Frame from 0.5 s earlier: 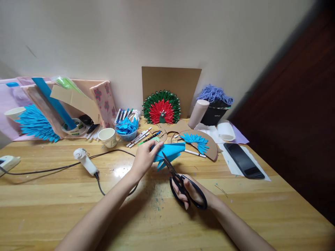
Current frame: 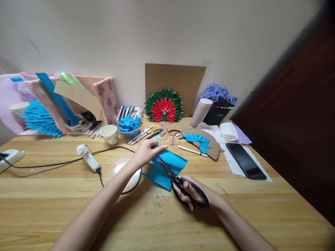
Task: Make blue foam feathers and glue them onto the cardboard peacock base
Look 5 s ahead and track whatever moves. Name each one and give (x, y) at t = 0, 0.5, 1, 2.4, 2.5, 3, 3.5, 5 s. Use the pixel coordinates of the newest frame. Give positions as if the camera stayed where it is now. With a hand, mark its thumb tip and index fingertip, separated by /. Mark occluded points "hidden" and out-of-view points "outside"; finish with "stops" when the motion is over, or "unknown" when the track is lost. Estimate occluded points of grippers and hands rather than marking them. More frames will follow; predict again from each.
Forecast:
black-handled scissors: (179, 183) (182, 174) (182, 174) (181, 174) (180, 173) (181, 174) (199, 158) (188, 166)
blue foam sheet: (167, 168) (172, 152) (173, 155) (172, 160) (171, 159) (172, 161) (171, 161) (164, 171)
left hand: (168, 146)/(160, 153) (165, 143)/(160, 151) (167, 145)/(162, 152) (169, 148)/(165, 154) (169, 147)/(164, 154) (169, 148)/(162, 155) (171, 149)/(167, 156) (157, 148)/(153, 155)
right hand: (186, 184)/(182, 196) (190, 171)/(178, 184) (189, 172)/(177, 184) (186, 175)/(177, 184) (185, 175)/(178, 184) (185, 176)/(177, 184) (183, 160)/(192, 161) (175, 172)/(183, 166)

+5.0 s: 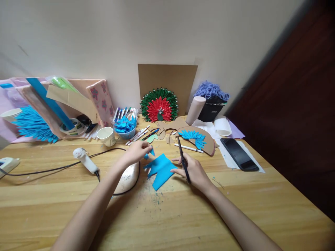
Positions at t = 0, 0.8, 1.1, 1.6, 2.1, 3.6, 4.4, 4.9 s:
black-handled scissors: (184, 163) (188, 159) (191, 154) (192, 155) (203, 150) (176, 175) stops
blue foam sheet: (162, 169) (162, 176) (163, 167) (171, 157) (174, 151) (159, 145) (157, 144) (161, 144)
small blue foam cutout: (151, 151) (143, 152) stops
left hand: (153, 148)/(150, 155) (166, 170)/(168, 163) (168, 156)/(169, 156) (163, 145)/(164, 148) (169, 154)/(162, 148) (162, 141)/(160, 141) (162, 141)/(158, 142) (164, 142)/(160, 145)
right hand: (172, 170)/(179, 163) (176, 161)/(183, 161) (177, 157)/(183, 160) (175, 159)/(183, 160) (186, 149)/(194, 151) (186, 171)/(173, 186) (183, 173)/(175, 184) (179, 174)/(174, 183)

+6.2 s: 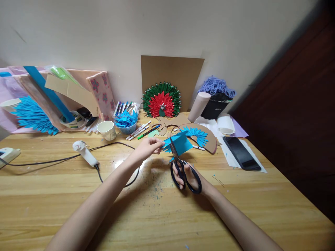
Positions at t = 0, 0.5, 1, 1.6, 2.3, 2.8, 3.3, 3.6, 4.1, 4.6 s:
black-handled scissors: (179, 165) (178, 168) (178, 168) (177, 168) (178, 168) (178, 168) (189, 157) (195, 151) (181, 152) (192, 150)
blue foam sheet: (178, 144) (170, 154) (168, 155) (169, 156) (170, 155) (169, 156) (170, 153) (170, 153) (173, 151) (174, 145)
small blue foam feather piece: hidden hidden hidden hidden hidden hidden (146, 149) (145, 153) (142, 160) (142, 160)
left hand: (168, 143)/(164, 148) (166, 138)/(161, 141) (162, 135)/(161, 144) (165, 138)/(163, 148) (167, 140)/(164, 150) (168, 142)/(166, 152) (150, 150)/(146, 153) (157, 152)/(166, 142) (170, 150)/(168, 150) (171, 147)/(169, 152)

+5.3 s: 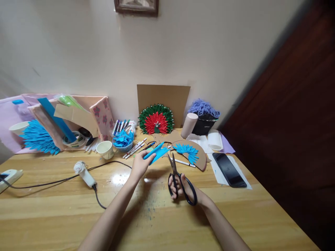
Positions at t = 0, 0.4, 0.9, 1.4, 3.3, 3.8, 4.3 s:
black-handled scissors: (176, 178) (174, 182) (171, 184) (170, 183) hidden (167, 175) (166, 165)
blue foam sheet: (157, 153) (161, 160) (159, 160) (159, 164) (145, 142) stops
left hand: (158, 154)/(155, 158) (162, 161)/(159, 157) (160, 160)/(157, 155) (162, 165)/(159, 157) (137, 230)/(162, 204) unknown
right hand: (182, 174)/(170, 184) (179, 177)/(170, 190) (172, 178)/(168, 190) (172, 178)/(166, 190) unknown

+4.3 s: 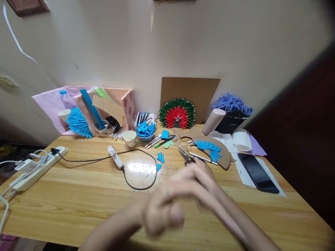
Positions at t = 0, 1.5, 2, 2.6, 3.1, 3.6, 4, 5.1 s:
small blue foam feather piece: (159, 167) (173, 162) (174, 162) (175, 164) (173, 161) (173, 162) (175, 161) (175, 163)
right hand: (189, 163)/(190, 162) (176, 160)/(174, 158) (176, 159)/(175, 160) (176, 161)/(174, 160) (176, 161)/(173, 158) (177, 160)/(175, 159) (177, 160)/(176, 160) (177, 161)/(177, 161)

